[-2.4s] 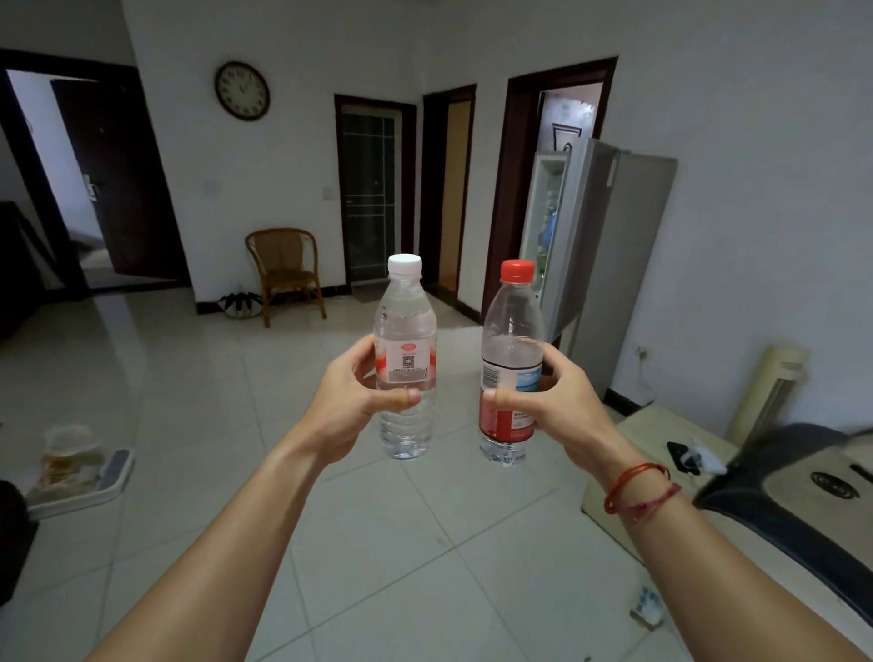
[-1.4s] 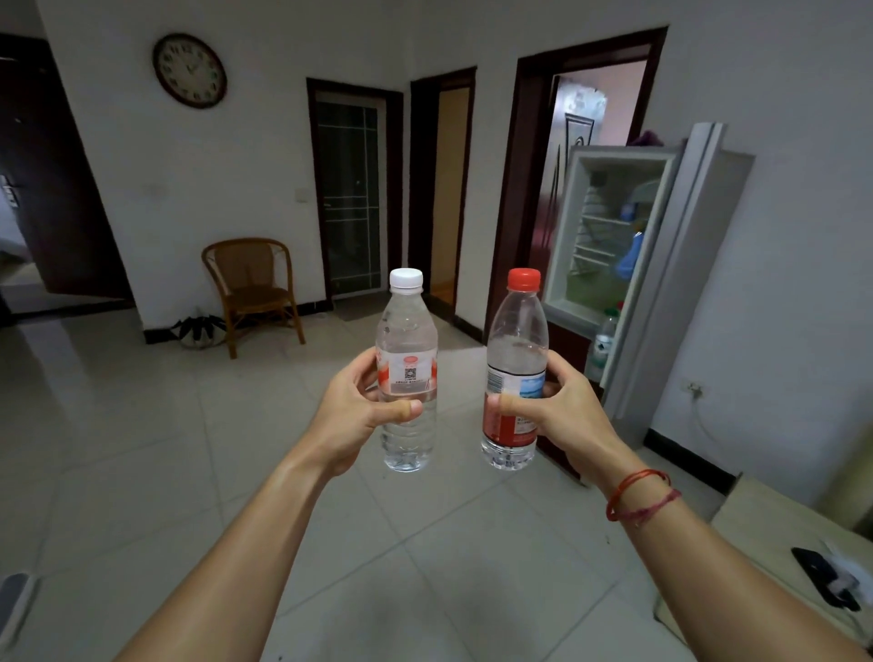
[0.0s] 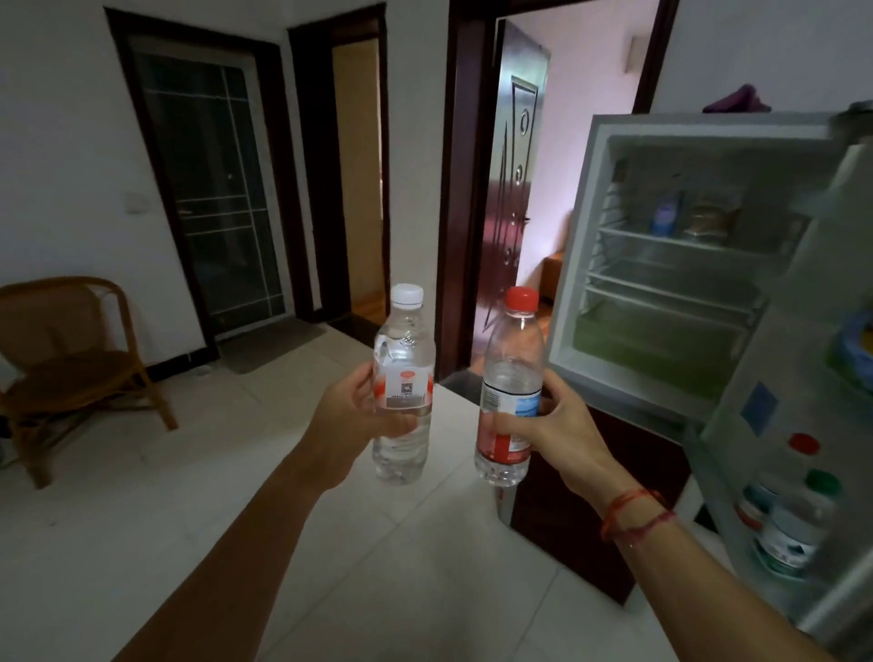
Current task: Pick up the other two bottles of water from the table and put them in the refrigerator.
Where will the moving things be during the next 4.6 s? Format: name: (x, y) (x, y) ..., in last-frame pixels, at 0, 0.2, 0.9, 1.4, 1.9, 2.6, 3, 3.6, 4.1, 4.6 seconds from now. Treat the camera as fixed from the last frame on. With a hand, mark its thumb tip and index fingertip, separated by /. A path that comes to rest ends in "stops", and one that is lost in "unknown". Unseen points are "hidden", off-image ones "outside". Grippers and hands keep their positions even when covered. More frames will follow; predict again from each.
white-capped water bottle: (404, 385) (419, 342) (506, 266) (585, 264) (654, 289) (712, 344) (736, 377) (737, 408) (732, 418) (732, 419)
red-capped water bottle: (511, 389) (509, 348) (556, 275) (622, 277) (677, 311) (726, 359) (749, 392) (752, 439) (748, 444) (749, 447)
left hand: (419, 421)/(404, 373) (433, 362)/(421, 335) (508, 280)/(510, 262) (576, 276)/(591, 262) (633, 298)/(659, 289) (685, 350)/(719, 340) (711, 382)/(748, 372) (713, 416)/(751, 404) (712, 424)/(750, 416) (710, 424)/(747, 416)
right hand: (486, 426)/(503, 372) (488, 377)/(505, 336) (543, 293)/(555, 272) (603, 290)/(623, 275) (652, 317)/(684, 310) (697, 360)/(739, 358) (720, 385)/(767, 397) (721, 430)/(765, 447) (721, 437)/(758, 450) (718, 436)/(762, 456)

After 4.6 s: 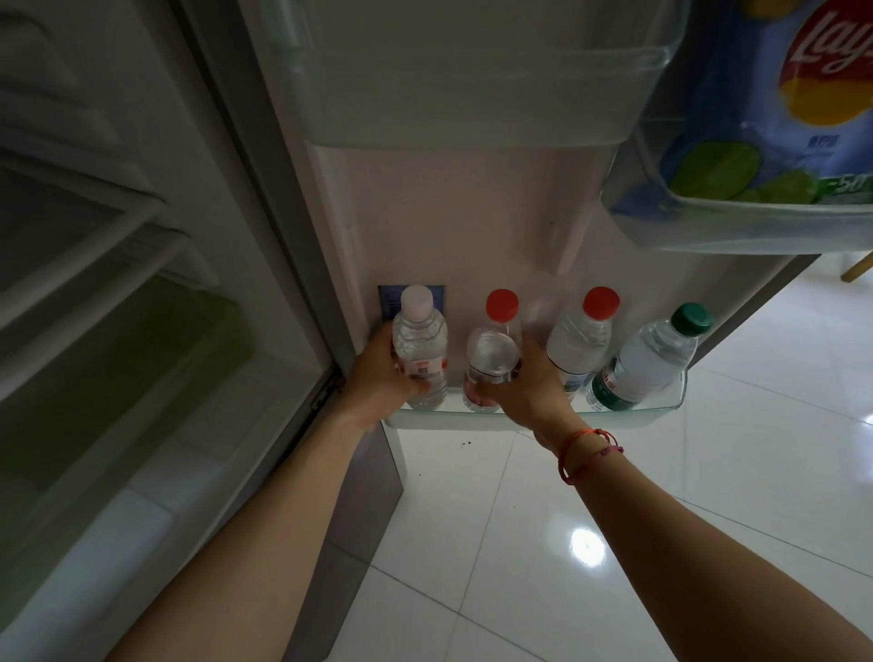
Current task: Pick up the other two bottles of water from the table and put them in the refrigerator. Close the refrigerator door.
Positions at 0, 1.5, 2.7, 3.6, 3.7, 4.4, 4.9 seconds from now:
dark red upper refrigerator door: (546, 96) (546, 96) (546, 96) (546, 96) (546, 96) (484, 73) (519, 97)
left hand: (437, 386)/(420, 329) (431, 536)/(371, 390) outside/(587, 623) outside outside outside outside
right hand: (464, 384)/(495, 342) (560, 499)/(609, 375) (864, 585)/(836, 390) outside outside (866, 200)/outside outside

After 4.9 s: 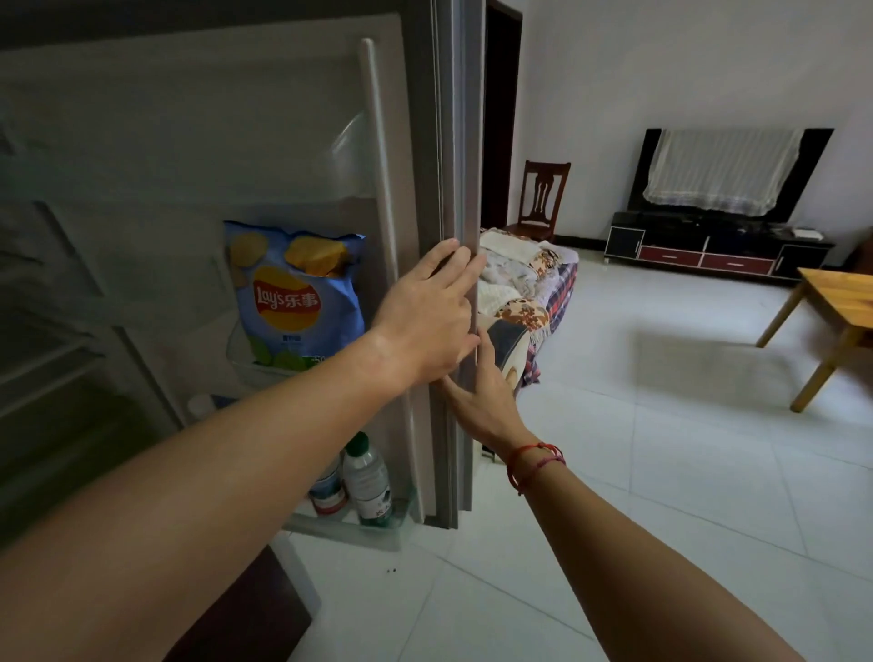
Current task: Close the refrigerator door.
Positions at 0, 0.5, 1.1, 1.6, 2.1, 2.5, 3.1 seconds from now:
dark red upper refrigerator door: (252, 287) (192, 353) outside outside outside outside outside
left hand: (483, 331)/(460, 287) (384, 448)/(391, 367) outside outside outside outside outside
right hand: (426, 367)/(476, 324) (363, 503)/(388, 427) outside outside outside outside outside

